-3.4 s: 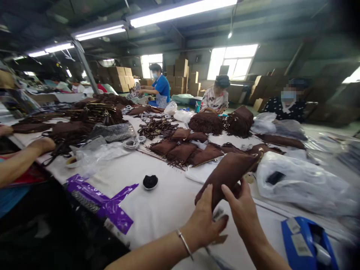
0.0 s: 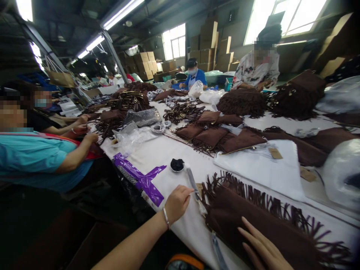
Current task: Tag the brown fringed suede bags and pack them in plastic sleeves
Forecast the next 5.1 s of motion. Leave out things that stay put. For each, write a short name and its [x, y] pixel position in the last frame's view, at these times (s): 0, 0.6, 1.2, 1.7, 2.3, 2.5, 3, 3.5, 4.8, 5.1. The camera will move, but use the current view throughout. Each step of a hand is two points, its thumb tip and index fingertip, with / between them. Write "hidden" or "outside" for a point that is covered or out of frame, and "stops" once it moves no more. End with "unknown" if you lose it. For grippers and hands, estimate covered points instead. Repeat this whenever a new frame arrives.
brown fringed suede bag: [259, 225] [263, 232] [275, 256] [273, 243] [261, 231] [263, 237] [271, 248] [273, 250] [260, 244] [262, 243]
brown paper hang tag: [200, 189] [200, 189] [200, 189] [200, 189] [205, 239] [208, 257] outside outside [184, 232] [184, 227]
left hand: [191, 198]/[196, 193] [176, 209]/[180, 205] [212, 244]/[200, 250] [205, 239]/[208, 242] [195, 225]/[195, 218] [192, 228]/[192, 220] [207, 249]/[200, 244] [203, 242]/[201, 236] [191, 209]/[190, 209] [191, 207]/[191, 205]
right hand: [242, 245]/[237, 226] [215, 213]/[214, 214] [219, 244]/[215, 245] unknown

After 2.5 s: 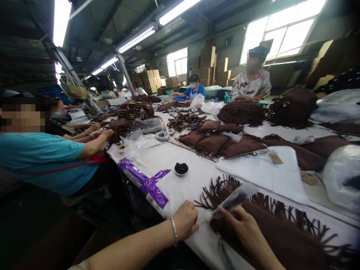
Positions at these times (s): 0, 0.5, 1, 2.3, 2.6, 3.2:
brown fringed suede bag: [267, 232] [273, 239] [276, 243] [265, 238] [267, 238] [274, 239]
brown paper hang tag: [215, 228] [221, 269] [216, 255] [191, 219] [191, 216] [244, 234]
left hand: [197, 228]/[197, 220] [213, 247]/[206, 244] [209, 242]/[206, 237] [196, 208]/[195, 208] [196, 205]/[196, 204] [239, 233]/[238, 223]
right hand: [222, 210]/[222, 213] [216, 208]/[214, 212] [222, 213]/[218, 210] outside outside/[224, 263] outside/[250, 252]

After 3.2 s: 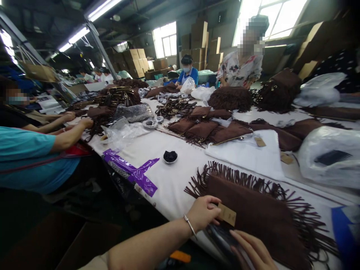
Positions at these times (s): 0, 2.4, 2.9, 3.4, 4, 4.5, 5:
brown fringed suede bag: [253, 214] [249, 220] [248, 215] [247, 218] [240, 214] [238, 197] [239, 194]
brown paper hang tag: [227, 214] hidden [218, 223] stops
left hand: [223, 212]/[223, 204] [247, 247]/[266, 225] [266, 248]/[304, 255] [271, 265]/outside [198, 172]/[199, 176] [225, 167]/[226, 179] [236, 209]/[248, 200]
right hand: [234, 246]/[232, 228] [303, 249]/[303, 230] unknown

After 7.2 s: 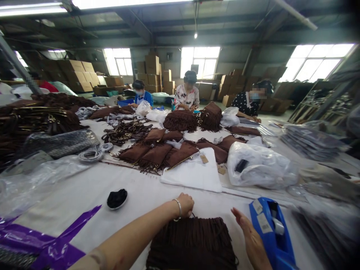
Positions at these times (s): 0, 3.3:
left hand: [190, 212]/[190, 211] [191, 162]/[191, 163]
right hand: [241, 222]/[234, 212] [199, 186]/[195, 179]

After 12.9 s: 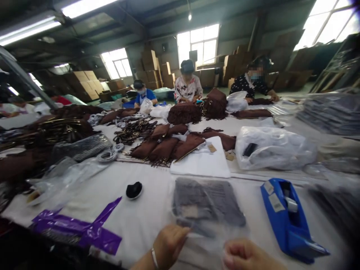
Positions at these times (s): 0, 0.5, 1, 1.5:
clear plastic sleeve: [207, 219] [208, 224] [210, 227] [207, 221]
left hand: [184, 238]/[190, 233] [182, 245]/[191, 239] [169, 263]/[186, 247] [170, 257]/[178, 243]

